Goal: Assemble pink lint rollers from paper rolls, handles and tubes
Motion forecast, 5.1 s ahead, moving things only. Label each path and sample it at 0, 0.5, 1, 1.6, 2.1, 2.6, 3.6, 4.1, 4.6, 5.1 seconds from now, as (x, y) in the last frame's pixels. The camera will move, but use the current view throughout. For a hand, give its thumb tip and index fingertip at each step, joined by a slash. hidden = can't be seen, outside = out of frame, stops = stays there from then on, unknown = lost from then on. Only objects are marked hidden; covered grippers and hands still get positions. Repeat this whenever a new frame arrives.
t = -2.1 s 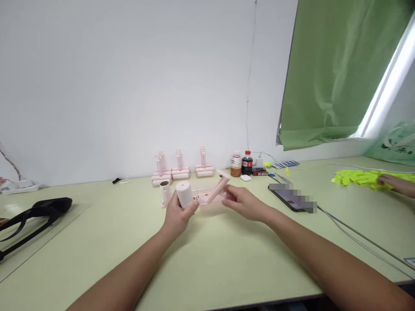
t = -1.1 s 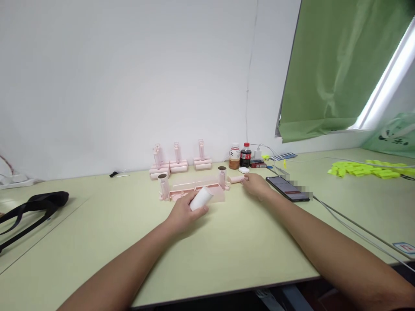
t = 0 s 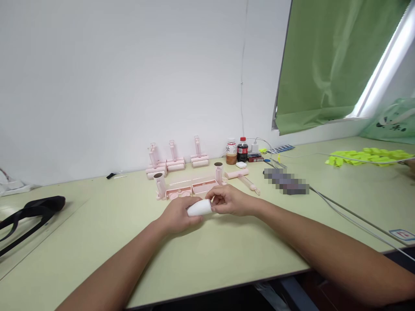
white paper roll: (200, 208) (201, 210) (198, 200) (184, 190) (188, 191) (192, 191) (191, 189) (197, 196) (205, 204) (224, 214)
pink round end cap: (211, 206) (214, 205) (216, 199) hidden hidden (214, 214) stops
pink round end cap: hidden hidden hidden hidden hidden (207, 199) (226, 182) (222, 184) (219, 186) (215, 188)
left hand: (200, 218)/(206, 207) (201, 220)/(205, 209) (203, 208)/(201, 198) (188, 185)/(188, 192) (193, 187)/(190, 191) (196, 192)/(197, 190) (197, 191)/(195, 189) (204, 200)/(201, 199) (212, 209)/(209, 205) (225, 224)/(219, 217)
right hand: (215, 210)/(207, 204) (216, 209)/(207, 204) (215, 193)/(208, 187) (210, 208)/(203, 213) (203, 218)/(203, 213) (205, 203)/(197, 195) (227, 184)/(225, 183) (229, 191)/(228, 193) (214, 195)/(208, 187) (213, 182)/(214, 188)

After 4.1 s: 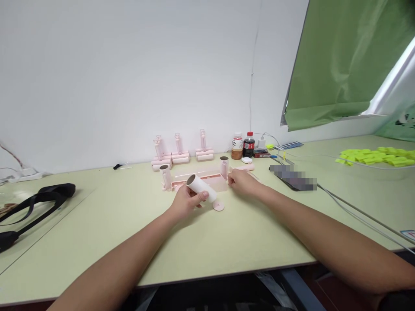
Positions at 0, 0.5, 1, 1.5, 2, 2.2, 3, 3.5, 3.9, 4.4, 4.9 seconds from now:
white paper roll: (202, 188) (210, 197) (228, 208) (232, 206) (241, 183) (244, 193) (233, 177) stops
pink roller head frame: (245, 168) (245, 168) (245, 168) (245, 168) (245, 168) (245, 168) (245, 168) (245, 168) (245, 168) (244, 169) (233, 153)
clear tube handle with pink loop: (256, 179) (256, 179) (256, 179) (256, 179) (256, 179) (256, 179) (256, 179) (256, 179) (256, 179) (250, 166) (245, 153)
pink round end cap: (228, 178) (224, 180) (220, 182) hidden hidden hidden (222, 197) stops
left hand: (210, 192)/(206, 192) (218, 201)/(214, 197) (229, 216)/(224, 209) (226, 219)/(223, 209) (222, 216)/(217, 205) (222, 216)/(217, 204) (232, 223)/(228, 210) (233, 221)/(229, 209) (233, 222)/(229, 209) (232, 223)/(228, 209) (202, 182)/(206, 186)
right hand: (233, 186)/(232, 188) (220, 188)/(214, 180) (219, 175)/(219, 181) (226, 194)/(221, 187) (237, 183)/(231, 181) (242, 194)/(235, 192) (229, 179)/(230, 174) (227, 182)/(229, 176) (250, 161)/(253, 164) (246, 175)/(250, 175) (234, 170)/(242, 167)

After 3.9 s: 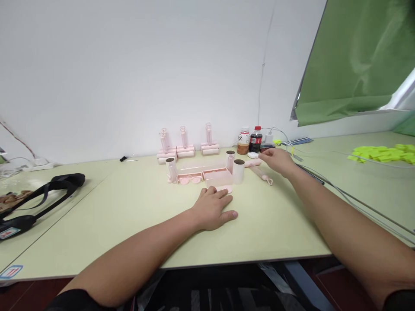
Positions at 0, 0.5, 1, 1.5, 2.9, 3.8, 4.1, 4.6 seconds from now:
pink roller head frame: (252, 162) (251, 163) (244, 145) (214, 186) (211, 195) (222, 188) (223, 185) (222, 184)
clear tube handle with pink loop: (263, 175) (258, 161) (253, 147) (225, 186) (217, 234) (221, 215) (221, 205) (219, 182)
left hand: (239, 214)/(234, 202) (238, 215)/(233, 202) (209, 175)/(212, 179) (219, 186)/(221, 186) (209, 193)/(203, 198) (213, 193)/(218, 192) (213, 190)/(217, 191) (211, 180)/(207, 184)
right hand: (257, 156)/(259, 159) (252, 170)/(256, 170) (241, 164)/(249, 161) (226, 197)/(234, 195) (229, 238)/(229, 238) (226, 227)/(231, 223) (224, 216)/(231, 214) (218, 196)/(229, 195)

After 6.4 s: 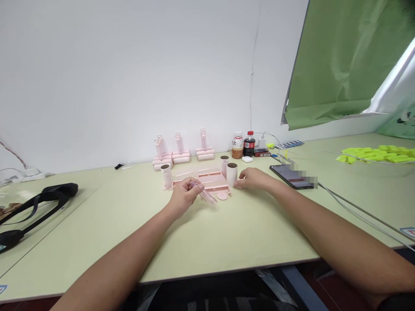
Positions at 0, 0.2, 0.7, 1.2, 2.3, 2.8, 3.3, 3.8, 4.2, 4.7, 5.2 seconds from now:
pink lint roller with heart-loop handle: (206, 154) (206, 154) (206, 154) (206, 154) (206, 154) (208, 150) (206, 145) (226, 158) (246, 152) (249, 154) (246, 156)
translucent roller cover: hidden hidden hidden hidden hidden hidden hidden (226, 171) (218, 163) (221, 163) (218, 165)
left hand: (205, 184)/(200, 188) (212, 193)/(207, 194) (214, 196)/(213, 190) (216, 203)/(216, 205) (208, 158)/(207, 155) (205, 136)/(203, 130) (201, 127)/(200, 128) (232, 114)/(231, 128) (207, 148)/(213, 146) (189, 177)/(193, 171) (208, 161)/(213, 165)
right hand: (236, 184)/(242, 182) (233, 178)/(237, 178) (229, 181)/(236, 182) (232, 179)/(236, 180) (228, 173)/(226, 174) (224, 178)/(221, 179) (224, 180)/(222, 181) (224, 178)/(225, 154) (231, 169)/(229, 160) (234, 168)/(234, 160) (234, 165)/(230, 161)

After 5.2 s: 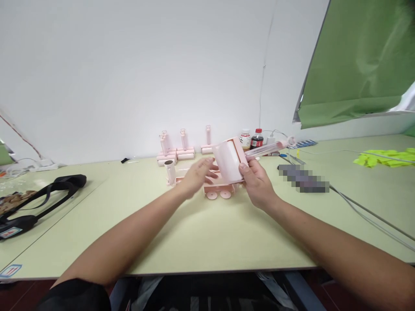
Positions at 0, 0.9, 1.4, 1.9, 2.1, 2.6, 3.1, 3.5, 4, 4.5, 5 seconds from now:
pink lint roller with heart-loop handle: (253, 155) (255, 156) (252, 160) (249, 162) (245, 163) (216, 177) (232, 195) (235, 212) (229, 193) (233, 178) (240, 206)
white paper roll: (230, 162) (234, 161) (230, 165) (227, 168) (223, 171) (192, 177) (217, 200) (221, 212) (211, 198) (203, 186) (211, 200)
translucent roller cover: (221, 163) (188, 188) (192, 185) (192, 182) (186, 181) stops
pink round end cap: hidden hidden hidden hidden hidden hidden hidden hidden (211, 190) (210, 179) (221, 196)
left hand: (213, 159)/(218, 162) (179, 194)/(186, 179) (183, 192)/(189, 178) (184, 190)/(189, 176) (196, 179)/(192, 166) (200, 176)/(200, 168) (227, 213)/(226, 197) (223, 225)/(233, 211) (224, 210)/(224, 196) (213, 197)/(209, 183) (213, 212)/(217, 198)
right hand: (240, 164)/(236, 159) (242, 162)/(241, 161) (236, 166)/(236, 166) (232, 169)/(233, 169) (229, 173)/(230, 170) (229, 177)/(224, 176) (227, 203)/(224, 194) (230, 219)/(233, 212) (222, 201)/(220, 187) (222, 188)/(222, 185) (222, 198)/(220, 198)

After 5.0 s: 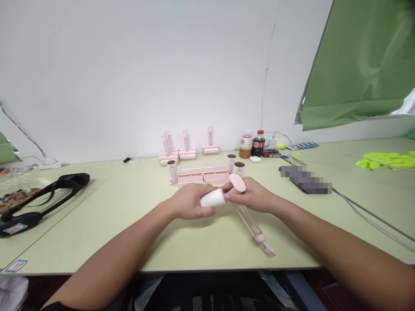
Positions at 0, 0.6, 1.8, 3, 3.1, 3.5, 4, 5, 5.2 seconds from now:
pink lint roller with heart-loop handle: (242, 206) (241, 210) (239, 204) (245, 191) (245, 191) (246, 191) (245, 197) (242, 207) (242, 207)
white paper roll: (213, 200) (213, 204) (211, 188) (223, 173) (222, 173) (223, 173) (220, 180) (167, 181) (169, 181)
pink round end cap: (222, 196) hidden (214, 209) (214, 209) (214, 209) (215, 210) (199, 202) stops
pink round end cap: hidden hidden hidden (199, 202) (199, 203) hidden hidden (183, 202) (183, 202)
left hand: (215, 212)/(219, 198) (214, 216)/(222, 196) (217, 200)/(217, 180) (199, 206)/(197, 207) (200, 208)/(198, 210) (218, 226)/(216, 218) (198, 209)/(192, 206) (174, 176)/(166, 174) (176, 175)/(167, 173)
right hand: (224, 197)/(222, 198) (228, 206)/(221, 206) (222, 194)/(222, 194) (236, 170)/(236, 173) (236, 170)/(236, 173) (237, 169)/(237, 172) (234, 175)/(235, 177) (229, 190)/(226, 182) (228, 190)/(227, 184)

